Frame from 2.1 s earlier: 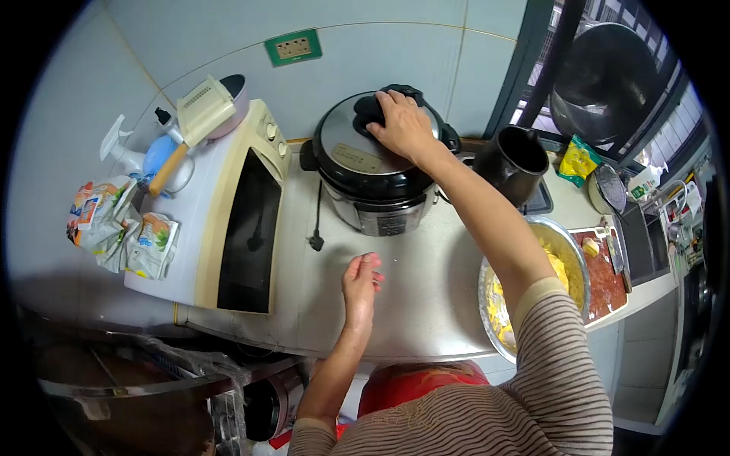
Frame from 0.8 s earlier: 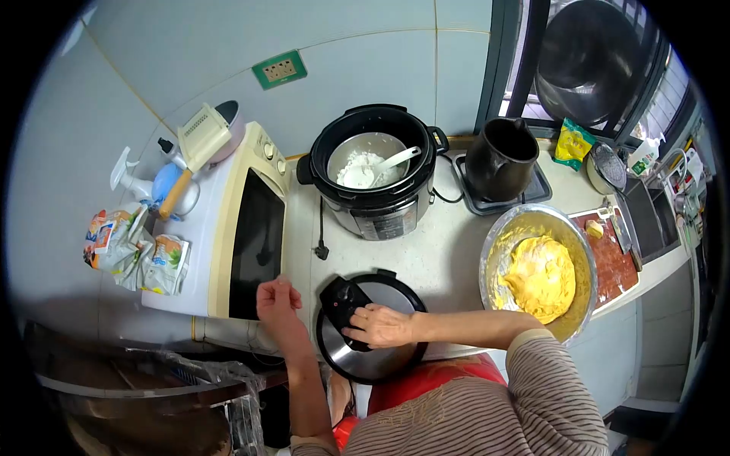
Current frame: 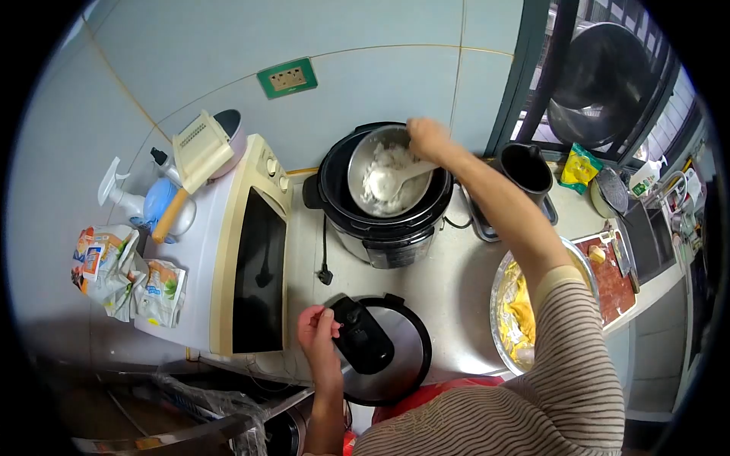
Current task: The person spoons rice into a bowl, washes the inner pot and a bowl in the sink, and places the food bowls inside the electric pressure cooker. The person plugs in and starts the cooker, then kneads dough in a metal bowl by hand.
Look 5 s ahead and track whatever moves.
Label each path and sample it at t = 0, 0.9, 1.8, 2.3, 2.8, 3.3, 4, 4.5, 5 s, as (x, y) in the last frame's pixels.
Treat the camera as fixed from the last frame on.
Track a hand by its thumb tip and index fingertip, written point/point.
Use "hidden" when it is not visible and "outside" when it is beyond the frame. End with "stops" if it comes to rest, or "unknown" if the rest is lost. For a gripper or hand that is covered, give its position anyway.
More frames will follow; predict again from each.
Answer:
small steel rice pot: (389, 171) (437, 354) (461, 395) (460, 382) (453, 374) (451, 359) (441, 357) (467, 370) (452, 351)
white rice paddle: (399, 177) (451, 366) (459, 386) (468, 385) (471, 359) (457, 372) (484, 353) (510, 365) (507, 357)
left hand: (328, 312)/(323, 309) (423, 391)/(396, 357) (450, 421)/(427, 399) (451, 414)/(427, 390) (444, 407)/(418, 378) (447, 399)/(434, 374) (443, 399)/(433, 377) (474, 405)/(467, 388) (470, 405)/(468, 398)
right hand: (415, 138)/(413, 133) (493, 360)/(493, 355) (468, 369)/(465, 365) (496, 374)/(480, 368) (502, 361)/(486, 351) (481, 376)/(473, 367) (538, 377)/(528, 371) (540, 358)/(534, 353) (555, 353)/(553, 351)

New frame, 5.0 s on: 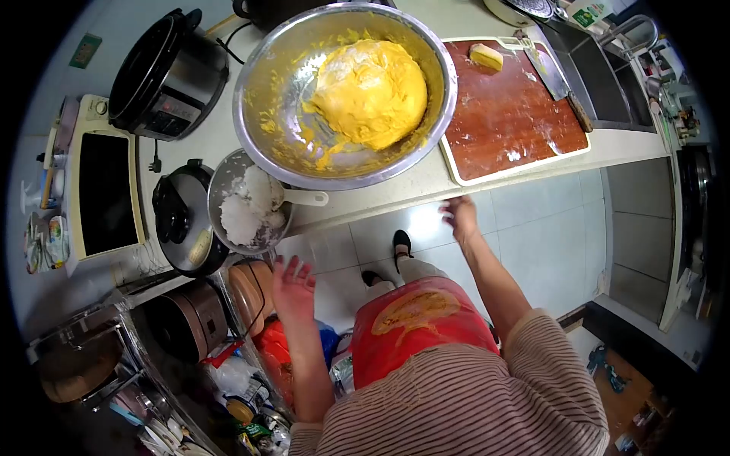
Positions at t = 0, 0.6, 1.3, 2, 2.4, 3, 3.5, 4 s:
blue and white patterned bowl: hidden hidden hidden (361, 164) (362, 176) (400, 222) (444, 281) (420, 282)
gray cabinet door: hidden (501, 195) (538, 210) (538, 210) (538, 210) (538, 210) (538, 210) (502, 210)
gray cabinet door: hidden (366, 224) (382, 231) (338, 273) (338, 273) (338, 273) (361, 257) (408, 228)
left hand: (277, 267)/(284, 257) (374, 285)/(375, 278) (409, 274)/(398, 263) (361, 329)/(365, 321) (334, 321)/(330, 316) (345, 323)/(338, 314) (402, 303)/(391, 290) (390, 300)/(394, 281)
right hand: (450, 194)/(447, 191) (508, 254)/(507, 254) (444, 248)/(445, 218) (364, 185)/(361, 175) (341, 165)/(339, 155) (350, 183)/(350, 171) (464, 307)/(470, 291) (546, 251)/(557, 242)

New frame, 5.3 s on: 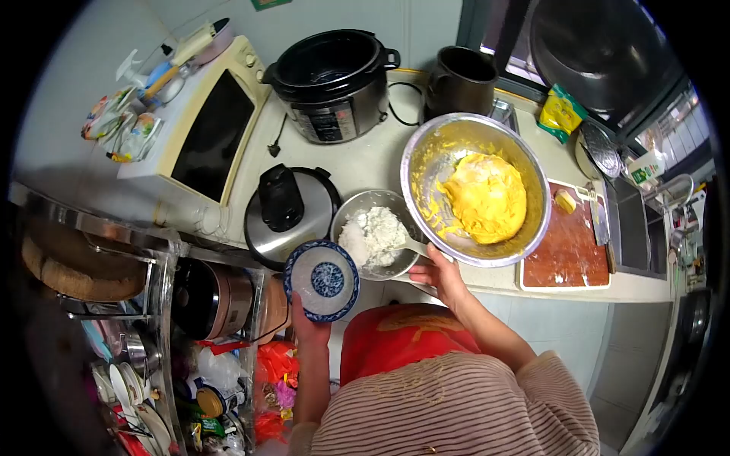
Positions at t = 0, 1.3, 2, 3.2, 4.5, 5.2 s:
small steel rice pot: (376, 234) (343, 208) (342, 218) (327, 205) (313, 185) (315, 177)
white rice paddle: (408, 243) (408, 243) (391, 229) (337, 209) (308, 174) (329, 151)
blue and white patterned bowl: (321, 280) (276, 255) hidden hidden (336, 216) (336, 216)
left hand: (293, 291)/(305, 276) (254, 249)/(267, 246) (305, 227)/(306, 216) (304, 241)/(305, 215) (296, 225)/(287, 199) (293, 216)/(286, 185)
right hand: (430, 246)/(423, 245) (366, 233)/(387, 222) (375, 249)/(382, 231) (346, 218)/(344, 227) (337, 208)/(332, 188) (364, 188)/(349, 162)

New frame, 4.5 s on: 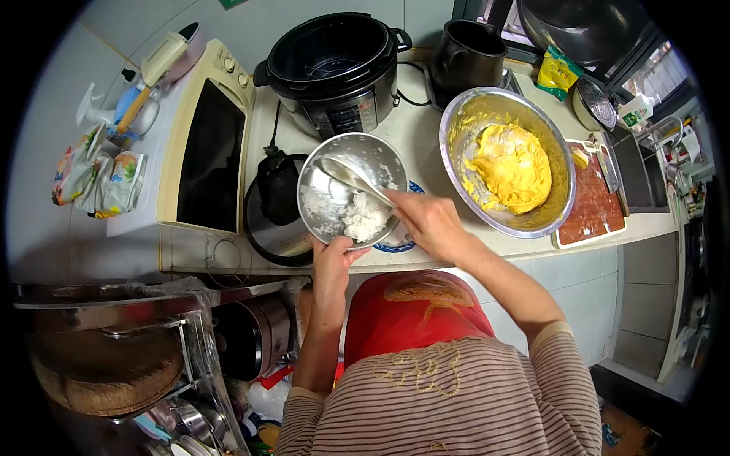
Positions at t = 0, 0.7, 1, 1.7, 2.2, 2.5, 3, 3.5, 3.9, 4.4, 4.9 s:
small steel rice pot: (352, 190) (354, 181) (356, 177) (376, 185) (361, 182) (361, 183) (361, 179) (348, 172) (353, 173) (361, 173) (375, 158)
white rice paddle: (356, 181) (374, 150) (374, 168) (391, 209) (404, 215) (412, 212) (392, 187) (395, 211) (368, 185) (393, 166) (356, 154)
left hand: (348, 240)/(323, 211) (342, 230)/(318, 196) (341, 224)/(309, 189) (356, 227)/(325, 198) (348, 221)/(314, 201) (344, 223)/(310, 200) (346, 222)/(312, 196) (345, 211)/(307, 194) (356, 215)/(334, 190) (356, 218)/(335, 189) (369, 214)/(356, 178)
right hand: (401, 213)/(392, 192) (428, 187)/(405, 161) (424, 197)/(404, 175) (439, 228)/(414, 209) (455, 237)/(433, 216) (461, 238)/(441, 216) (435, 215)/(418, 192) (441, 230)/(421, 212) (421, 215)/(400, 189) (446, 198)/(426, 171) (411, 197)/(388, 163)

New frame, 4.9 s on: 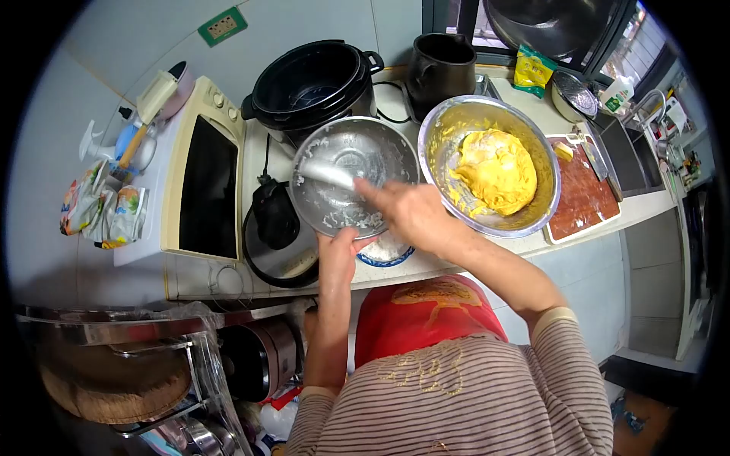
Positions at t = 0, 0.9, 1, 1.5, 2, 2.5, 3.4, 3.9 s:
small steel rice pot: (355, 178) (363, 186) (368, 191) (366, 192) (364, 194) (357, 197) (450, 189) (621, 226)
white rice paddle: (333, 176) (360, 210) (379, 219) (386, 212) (384, 206) (391, 213) (483, 197) (634, 238)
left hand: (354, 231)/(340, 198) (346, 232)/(324, 189) (345, 232)/(319, 193) (341, 228)/(311, 197) (345, 227)/(314, 202) (343, 225)/(307, 210) (449, 245)/(434, 215) (616, 257)/(608, 232)
right hand: (388, 210)/(364, 181) (421, 222)/(393, 205) (432, 222)/(406, 208) (440, 223)/(415, 207) (422, 221)/(401, 204) (432, 231)/(411, 213) (513, 223)/(508, 208) (637, 265)/(639, 254)

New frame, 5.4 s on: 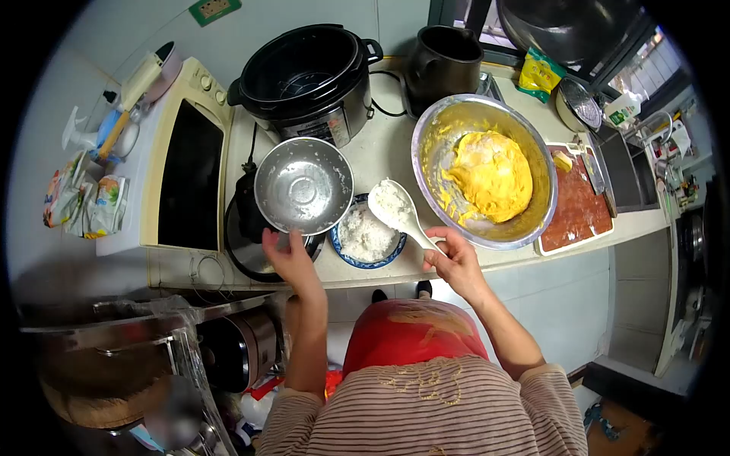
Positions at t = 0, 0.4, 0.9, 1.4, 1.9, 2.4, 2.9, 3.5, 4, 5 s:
small steel rice pot: (303, 186) (303, 187) (303, 187) (303, 187) (303, 187) (303, 187) (303, 187) (303, 187) (303, 187) (577, 224)
white rice paddle: (399, 214) (396, 218) (391, 212) (381, 227) (383, 226) (380, 225) (374, 228) (384, 215) (336, 187) (568, 259)
left hand: (289, 231)/(266, 227) (373, 219)/(376, 189) (384, 224)/(391, 200) (357, 228)/(362, 204) (368, 235)/(370, 219) (359, 230)/(364, 215) (371, 237)/(368, 234) (363, 234)/(361, 234) (355, 237)/(353, 234) (510, 233)/(508, 227)
right hand: (425, 254)/(423, 235) (412, 255)/(404, 240) (411, 249)/(402, 237) (404, 253)/(398, 243) (408, 253)/(402, 241) (407, 254)/(400, 242) (409, 255)/(403, 243) (414, 243)/(410, 230) (365, 213)/(363, 205) (591, 240)/(584, 225)

